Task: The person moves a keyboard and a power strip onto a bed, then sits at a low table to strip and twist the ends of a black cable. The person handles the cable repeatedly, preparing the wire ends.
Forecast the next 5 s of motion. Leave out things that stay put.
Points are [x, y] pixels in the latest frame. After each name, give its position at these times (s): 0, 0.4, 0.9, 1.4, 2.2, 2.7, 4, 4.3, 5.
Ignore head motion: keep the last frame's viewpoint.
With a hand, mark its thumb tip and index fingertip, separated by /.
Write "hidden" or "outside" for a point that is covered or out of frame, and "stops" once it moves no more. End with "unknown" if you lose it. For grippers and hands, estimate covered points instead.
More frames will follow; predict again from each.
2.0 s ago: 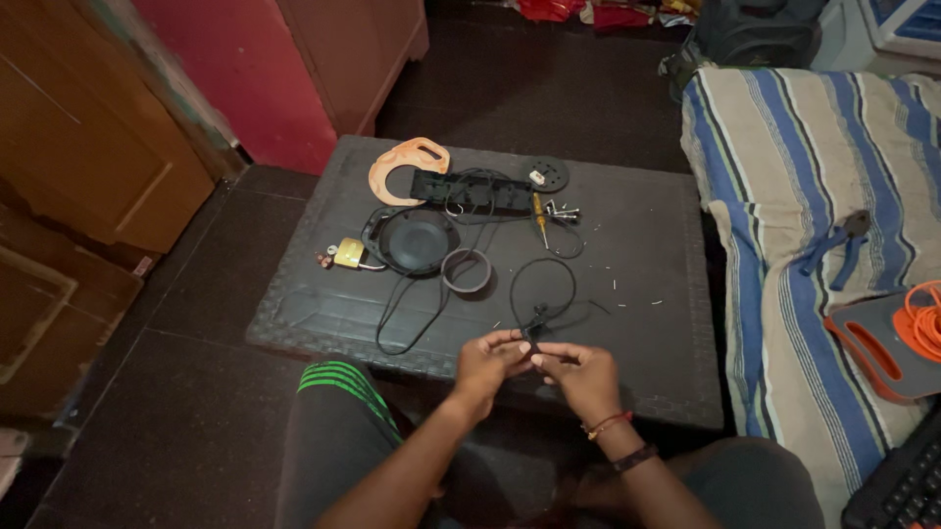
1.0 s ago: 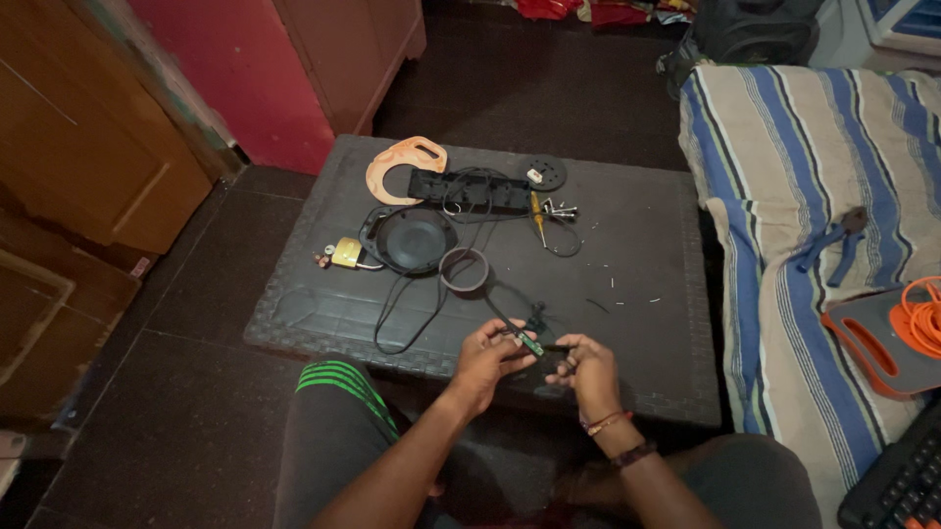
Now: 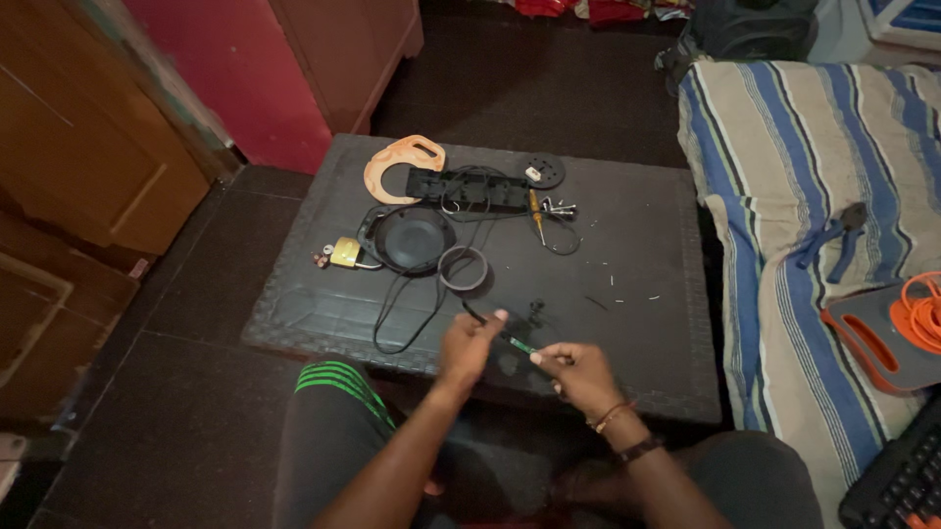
left hand: [500, 316]/[494, 327] [454, 308]/[464, 321] [469, 299]/[477, 357] [521, 341]/[531, 343] [512, 336]/[523, 337] [518, 335]/[527, 338] [511, 347]/[512, 328] [515, 339]/[514, 328] [517, 346]/[516, 336]
right hand: [534, 358]/[536, 360] [544, 357]/[546, 358] [561, 345]/[564, 348] [547, 351]/[548, 354] [545, 352]/[546, 344] [544, 353]/[544, 356] [542, 354]/[532, 347] [536, 359]/[535, 370] [533, 362]/[533, 365]

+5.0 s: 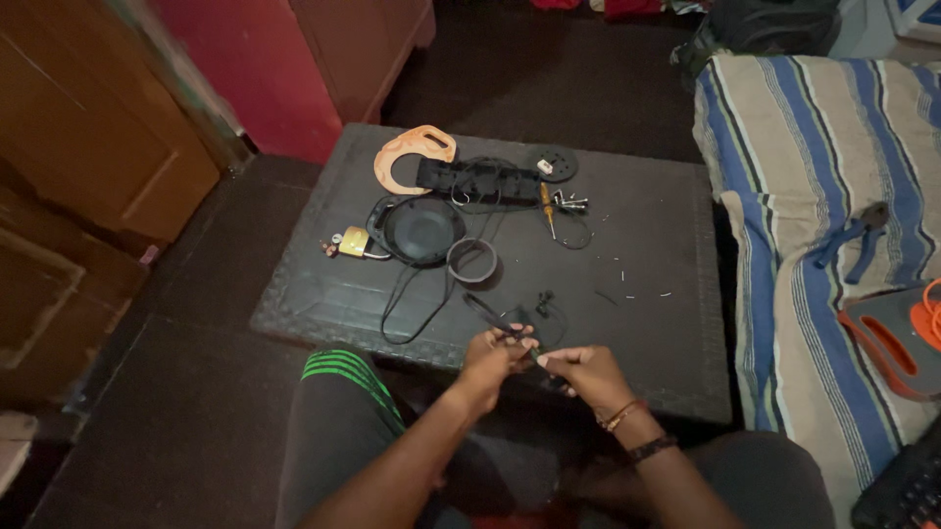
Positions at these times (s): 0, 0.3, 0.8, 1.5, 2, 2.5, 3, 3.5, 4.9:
black neckband earphone cable: [512, 329] [515, 327] [510, 327] [528, 310] [536, 303] [533, 312] [521, 320] [518, 329] [518, 316]
left hand: [526, 341]/[525, 331] [528, 336]/[533, 328] [518, 336]/[523, 327] [521, 328]/[530, 320] [527, 325]/[531, 317] [532, 323]/[538, 324] [537, 340]/[548, 321] [524, 334]/[529, 342] [525, 332]/[525, 336]
right hand: [542, 358]/[541, 361] [543, 355]/[539, 360] [565, 354]/[554, 339] [538, 348]/[541, 339] [537, 347]/[546, 339] [539, 348]/[546, 338] [542, 349]/[541, 352] [539, 348]/[538, 357] [558, 341]/[558, 329]

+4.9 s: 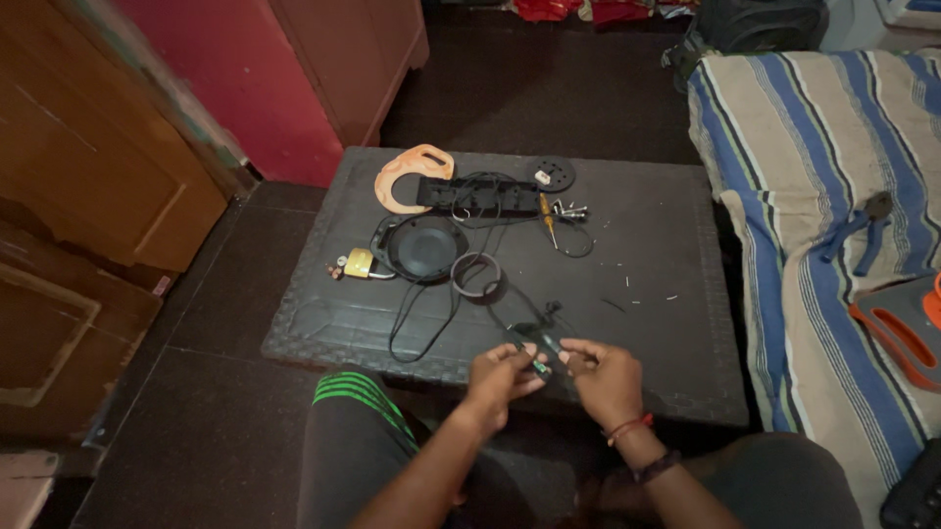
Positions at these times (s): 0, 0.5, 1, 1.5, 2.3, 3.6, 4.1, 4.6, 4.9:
black neckband earphone cable: [523, 332] [515, 340] [522, 344] [517, 350] [526, 352] [529, 339] stops
left hand: [532, 348]/[532, 352] [521, 348]/[526, 346] [529, 348]/[537, 350] [509, 327]/[540, 352] [524, 365]/[529, 361] [530, 365]/[535, 351] stops
right hand: [565, 355]/[565, 343] [558, 341]/[561, 371] [565, 367]/[564, 369] [570, 365]/[567, 365] [566, 367]/[550, 380] [553, 375]/[546, 346] [561, 379]/[555, 359] [569, 380]/[561, 358] [562, 384]/[560, 364]

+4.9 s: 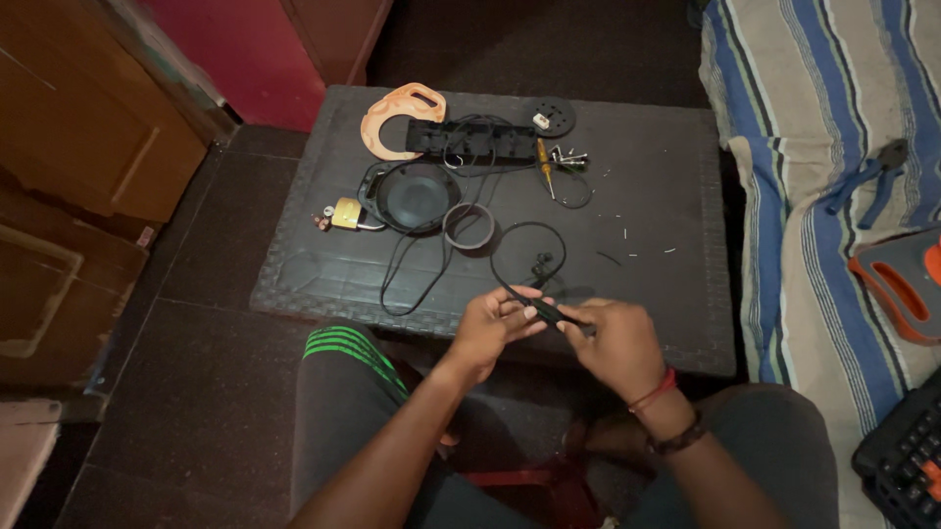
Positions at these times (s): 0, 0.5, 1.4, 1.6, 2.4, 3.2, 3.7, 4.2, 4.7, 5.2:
black neckband earphone cable: [532, 285] [534, 283] [539, 285] [537, 288] [536, 295] [535, 299] [531, 286] [537, 268] stops
right hand: [562, 324]/[561, 305] [554, 328]/[556, 308] [559, 328]/[561, 313] [559, 326]/[562, 310] [572, 307]/[569, 297] [565, 319]/[571, 299] stops

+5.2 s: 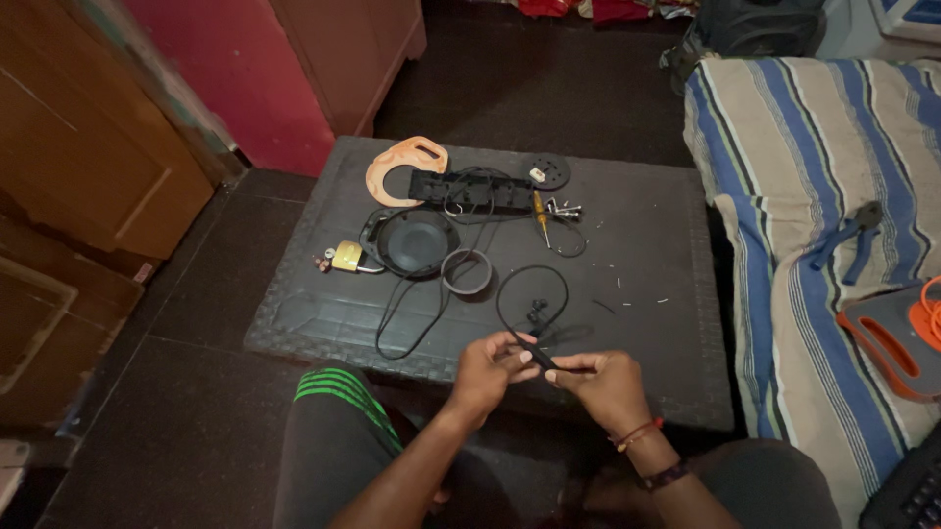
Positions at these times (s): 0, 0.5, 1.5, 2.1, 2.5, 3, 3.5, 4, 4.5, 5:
black neckband earphone cable: [534, 323] [530, 330] [533, 347] [531, 343] [524, 347] [522, 323] [533, 334] [532, 351] [535, 351] [550, 356]
left hand: [527, 355]/[534, 344] [527, 351]/[534, 340] [533, 351]/[537, 341] [534, 348]/[536, 336] [530, 349]/[536, 337] [517, 333]/[537, 345] [527, 345]/[538, 351] [526, 353]/[533, 344] stops
right hand: [551, 375]/[557, 362] [552, 373]/[558, 356] [567, 346]/[562, 338] [568, 346]/[561, 337] [554, 357]/[559, 338] [549, 361]/[547, 344] [546, 369]/[549, 351] [559, 362]/[549, 360] [558, 373]/[554, 347] [577, 368]/[585, 333]

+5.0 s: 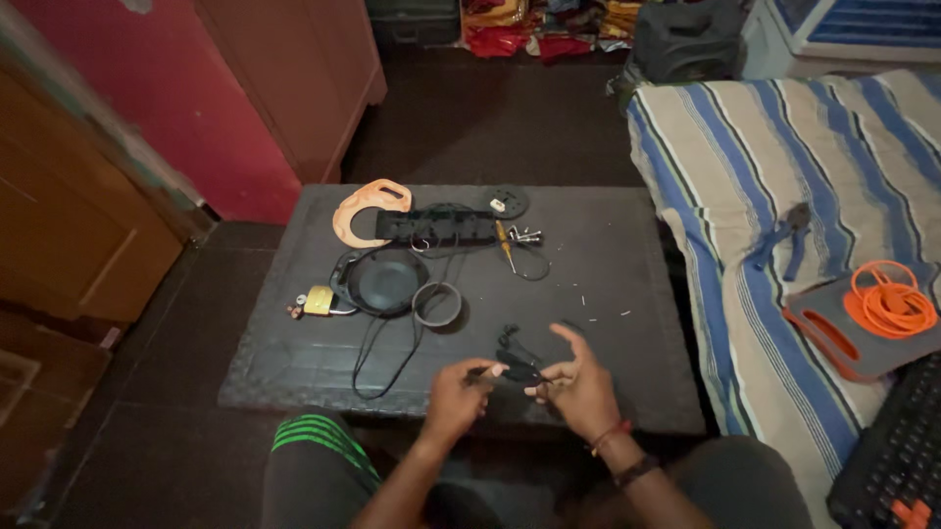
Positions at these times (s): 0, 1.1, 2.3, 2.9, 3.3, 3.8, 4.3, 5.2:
black neckband earphone cable: [513, 372] outside hidden hidden hidden hidden hidden hidden
black power strip casing: [437, 226] [437, 226] [437, 226] [437, 226] [437, 226] [437, 226] [445, 217] [418, 181]
bunch of metal keys: [525, 235] [525, 235] [525, 235] [525, 235] [520, 236] [513, 237] [537, 258] [579, 269]
left hand: [496, 374]/[503, 367] outside [592, 408]/[590, 334] [400, 350]/[367, 318] [408, 326]/[369, 276] [397, 277]/[366, 244] [410, 224]/[385, 185] [378, 179]/[385, 161]
right hand: [540, 381]/[544, 346] outside [814, 471]/[895, 433] [441, 330]/[438, 278] [495, 256]/[511, 216] [506, 236]/[510, 223] [527, 265]/[540, 246] [577, 278]/[590, 262]

